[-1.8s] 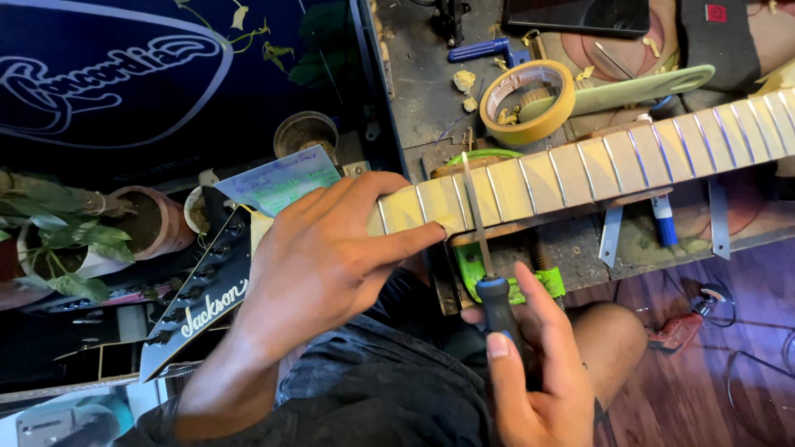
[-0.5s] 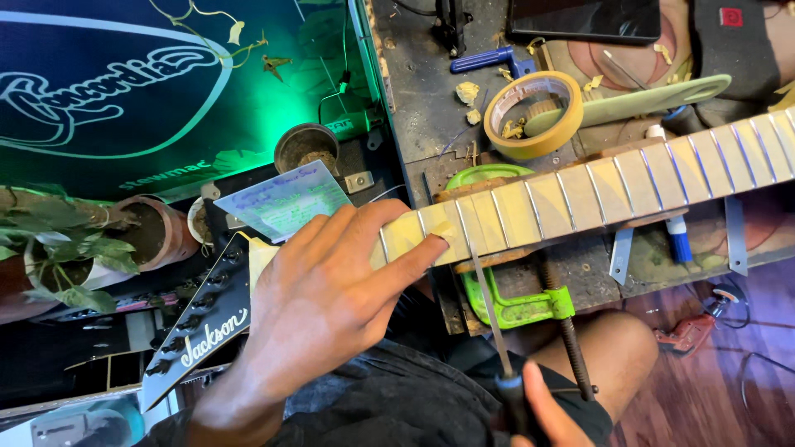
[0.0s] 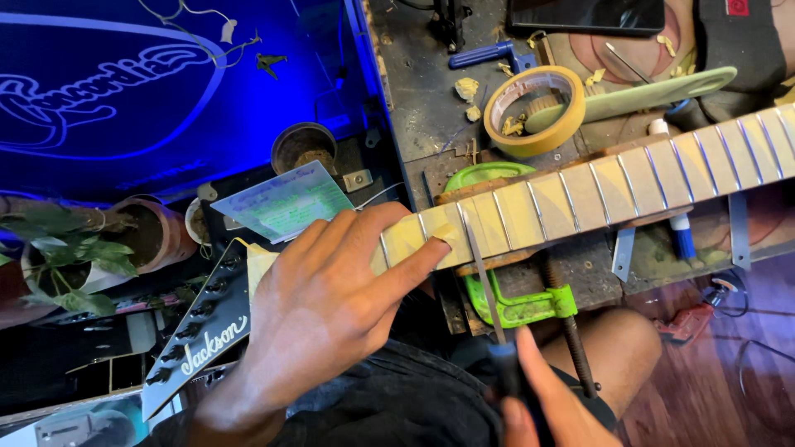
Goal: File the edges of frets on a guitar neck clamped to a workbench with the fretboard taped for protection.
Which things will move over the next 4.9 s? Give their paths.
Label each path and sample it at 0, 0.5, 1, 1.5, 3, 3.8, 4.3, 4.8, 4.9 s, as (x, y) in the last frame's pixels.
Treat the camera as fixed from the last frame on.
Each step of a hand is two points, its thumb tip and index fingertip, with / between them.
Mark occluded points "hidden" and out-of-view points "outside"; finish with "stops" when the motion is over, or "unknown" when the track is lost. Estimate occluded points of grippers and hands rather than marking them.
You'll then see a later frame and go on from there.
metal file with black and blue handle: (496, 323) (493, 302) (526, 338) (499, 361) (500, 372) (500, 351) (499, 368) (491, 327) (477, 282)
left hand: (394, 275)/(439, 241) (403, 273)/(438, 244) (402, 280)/(443, 265) (385, 275)/(458, 261) (374, 280)/(452, 260) (368, 282)/(448, 255) stops
right hand: (523, 346)/(513, 365) (519, 367)/(520, 330) (542, 421)/(555, 353) (512, 430)/(523, 374) (514, 425)/(494, 382) (513, 424)/(499, 358) (504, 408)/(495, 362) (506, 386)/(485, 342) (503, 366)/(482, 309)

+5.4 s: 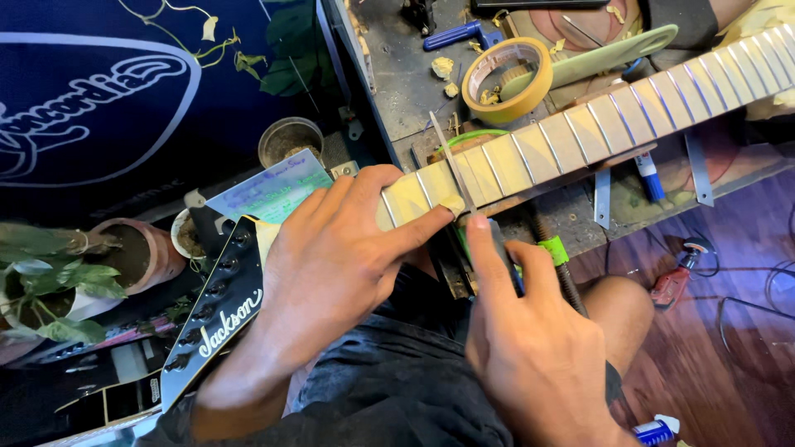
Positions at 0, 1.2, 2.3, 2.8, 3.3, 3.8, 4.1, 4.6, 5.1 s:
metal file with black and blue handle: (472, 209) (487, 246) (498, 293) (473, 212) (478, 219) (475, 235) (498, 293) (491, 245) (492, 263)
left hand: (381, 248)/(444, 208) (376, 241)/(453, 210) (385, 242)/(447, 210) (385, 250)/(450, 201) (387, 252)/(449, 201) (393, 245)/(442, 206) (385, 245)/(453, 207) (382, 243)/(456, 205) (400, 242)/(452, 215)
right hand: (499, 304)/(495, 233) (517, 325)/(508, 275) (521, 357)/(506, 293) (501, 303)/(486, 236) (519, 308)/(488, 247) (500, 313)/(482, 248) (525, 359)/(505, 306) (520, 321)/(512, 268) (522, 339)/(502, 276)

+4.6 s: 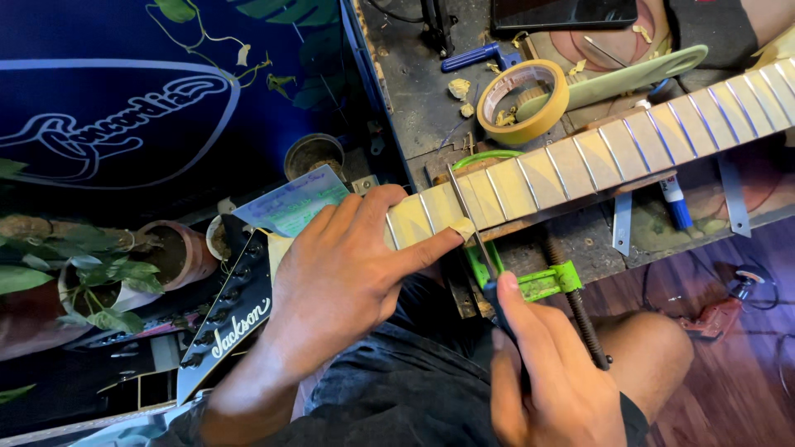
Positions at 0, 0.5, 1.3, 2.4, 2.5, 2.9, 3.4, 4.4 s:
metal file with black and blue handle: (491, 271) (491, 290) (508, 330) (474, 220) (509, 231) (586, 321) (521, 304) (517, 320)
left hand: (385, 262)/(457, 229) (401, 262)/(451, 239) (395, 259)/(453, 227) (400, 268)/(448, 225) (407, 269)/(444, 224) (434, 252)/(447, 184) (436, 253)/(459, 223) (401, 248)/(462, 222)
right hand: (517, 351)/(510, 296) (518, 369)/(499, 304) (515, 367)/(499, 320) (488, 316)/(494, 237) (511, 322)/(529, 247) (578, 389)/(616, 337) (538, 374)/(552, 313) (525, 369)/(522, 316)

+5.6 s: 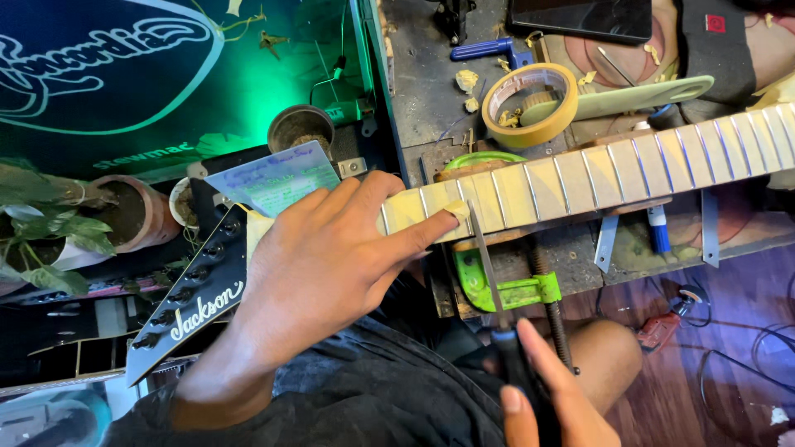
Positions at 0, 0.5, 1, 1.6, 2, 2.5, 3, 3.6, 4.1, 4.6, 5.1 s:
metal file with black and blue handle: (499, 310) (492, 294) (492, 311) (502, 294) (479, 291) (488, 324) (530, 311) (488, 345) (480, 286) (470, 240) (469, 248)
left hand: (404, 254)/(447, 216) (396, 255)/(445, 224) (391, 255)/(449, 229) (421, 255)/(439, 233) (388, 253)/(446, 239) (385, 255)/(448, 237) (402, 254)/(438, 238) (379, 255)/(451, 236) (374, 259)/(449, 225) (375, 259)/(443, 222) (376, 259)/(440, 223)
right hand: (514, 381)/(527, 319) (512, 369)/(521, 305) (501, 371)/(512, 315) (506, 363)/(525, 299) (493, 366)/(507, 306) (497, 377)/(512, 321) (531, 388)/(548, 320) (492, 418)/(487, 349) (482, 373)/(493, 293) (468, 343)/(485, 262) (484, 346)/(470, 276)

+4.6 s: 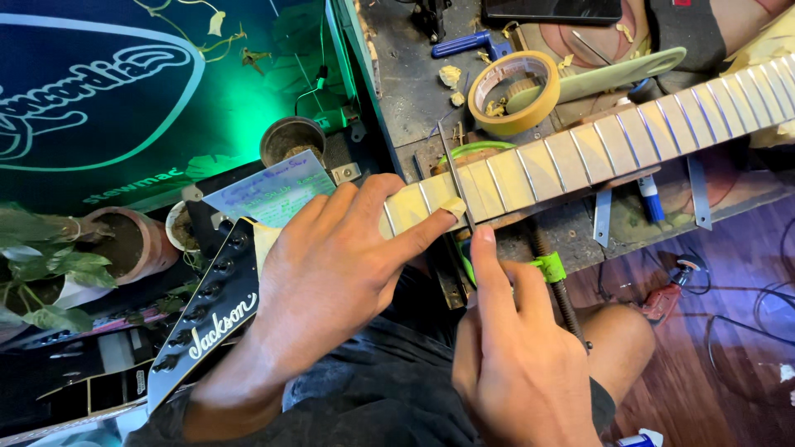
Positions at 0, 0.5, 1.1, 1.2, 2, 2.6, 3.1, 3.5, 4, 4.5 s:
metal file with black and blue handle: (472, 228) (473, 236) (501, 320) (488, 280) (485, 285) (482, 262) (474, 234) (468, 225) (470, 217) (505, 303)
left hand: (381, 258)/(444, 214) (383, 257)/(442, 215) (382, 247)/(450, 219) (380, 249)/(450, 219) (383, 253)/(450, 222) (384, 253)/(451, 221) (402, 253)/(451, 215) (403, 257)/(449, 215) (399, 261)/(447, 215) (416, 250)/(433, 213)
right hand: (482, 329)/(489, 248) (499, 329)/(477, 263) (506, 354)/(493, 315) (504, 338)/(491, 296) (511, 347)/(487, 298) (509, 349)/(490, 291) (488, 344)/(488, 258) (483, 327)/(486, 242) (472, 308)/(489, 227) (513, 379)/(525, 318)

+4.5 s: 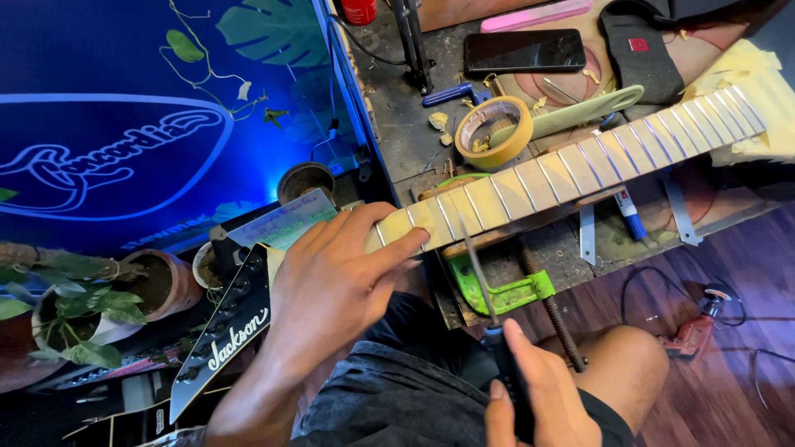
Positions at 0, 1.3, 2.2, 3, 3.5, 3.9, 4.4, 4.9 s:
metal file with black and blue handle: (491, 313) (514, 295) (503, 389) (492, 342) (465, 267) (475, 290) (475, 291) (475, 296)
left hand: (407, 265)/(419, 231) (384, 268)/(432, 239) (371, 263)/(439, 241) (375, 260)/(444, 240) (396, 267)/(435, 225) (391, 270)/(437, 235) (389, 276)/(437, 238) (372, 270)/(442, 246)
right hand: (503, 385)/(509, 325) (523, 363)/(538, 303) (501, 353)/(495, 342) (506, 360)/(486, 331) (494, 335)/(481, 273) (493, 353)/(479, 299) (502, 358)/(484, 298) (488, 330)/(482, 297)

